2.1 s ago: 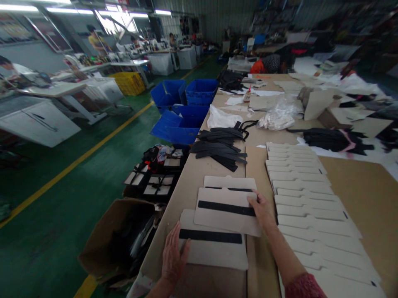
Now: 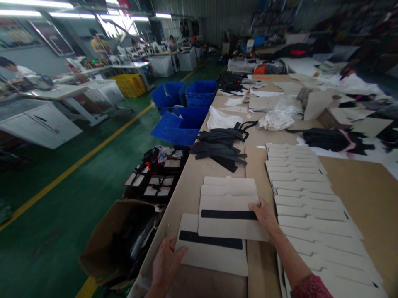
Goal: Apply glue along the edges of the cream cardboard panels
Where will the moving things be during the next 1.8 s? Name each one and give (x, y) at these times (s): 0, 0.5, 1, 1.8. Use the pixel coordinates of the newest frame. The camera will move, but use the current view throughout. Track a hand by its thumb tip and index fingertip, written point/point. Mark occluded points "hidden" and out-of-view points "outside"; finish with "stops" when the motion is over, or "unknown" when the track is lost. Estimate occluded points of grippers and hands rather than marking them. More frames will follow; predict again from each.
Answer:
cream cardboard panel with black strip: (231, 217) (232, 216) (237, 203) (237, 203)
cream cardboard panel with black strip: (211, 245) (202, 258) (193, 250) (231, 224)
left hand: (181, 246)/(173, 240) (167, 272)/(173, 262) (165, 258)/(176, 243) (203, 229)/(198, 235)
right hand: (251, 204)/(251, 199) (250, 201)/(253, 194) (248, 224)/(242, 218) (260, 224)/(258, 219)

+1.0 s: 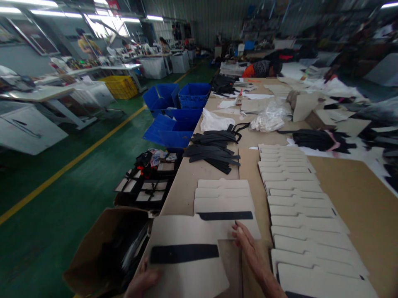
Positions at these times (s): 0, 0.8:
cream cardboard panel with black strip: (187, 257) (226, 227)
left hand: (158, 269)/(169, 251) (197, 235)/(192, 241)
right hand: (242, 227)/(237, 221) (254, 226)/(253, 221)

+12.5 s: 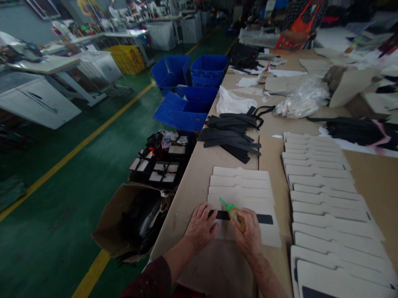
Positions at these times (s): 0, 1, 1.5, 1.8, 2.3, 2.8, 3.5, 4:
glue bottle with green nozzle: (236, 217) (281, 220) (284, 216) (278, 214) (264, 211) (252, 208) (230, 206) (251, 216)
right hand: (235, 220)/(236, 214) (282, 218)/(290, 220) (282, 213)/(293, 215) (274, 212)/(285, 211) (261, 211)/(269, 207) (249, 208)/(257, 204) (229, 206)/(234, 202) (256, 212)/(258, 211)

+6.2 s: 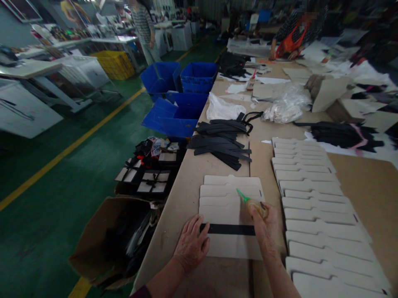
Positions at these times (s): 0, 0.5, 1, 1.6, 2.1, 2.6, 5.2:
glue bottle with green nozzle: (256, 208) (252, 207) (246, 205) (226, 203) (221, 206) (254, 208) hidden
left hand: (206, 238)/(210, 226) (199, 214)/(202, 202) (197, 205)/(203, 196) (197, 205)/(204, 196) (200, 209)/(203, 197) (196, 207)/(202, 196) (197, 206)/(203, 196)
right hand: (253, 206)/(261, 203) (250, 205)/(258, 202) (245, 204)/(252, 201) (225, 203)/(232, 199) (215, 207)/(223, 201) (263, 206)/(261, 208) unknown

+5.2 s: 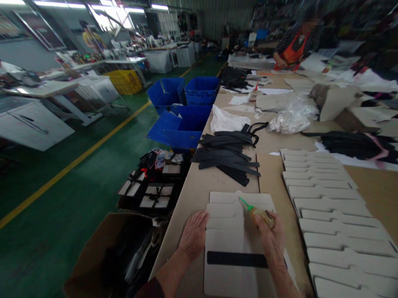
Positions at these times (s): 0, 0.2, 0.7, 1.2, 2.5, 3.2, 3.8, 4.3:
glue bottle with green nozzle: hidden (255, 215) (235, 213) (261, 217) (248, 214) (282, 241) (276, 239) (274, 249)

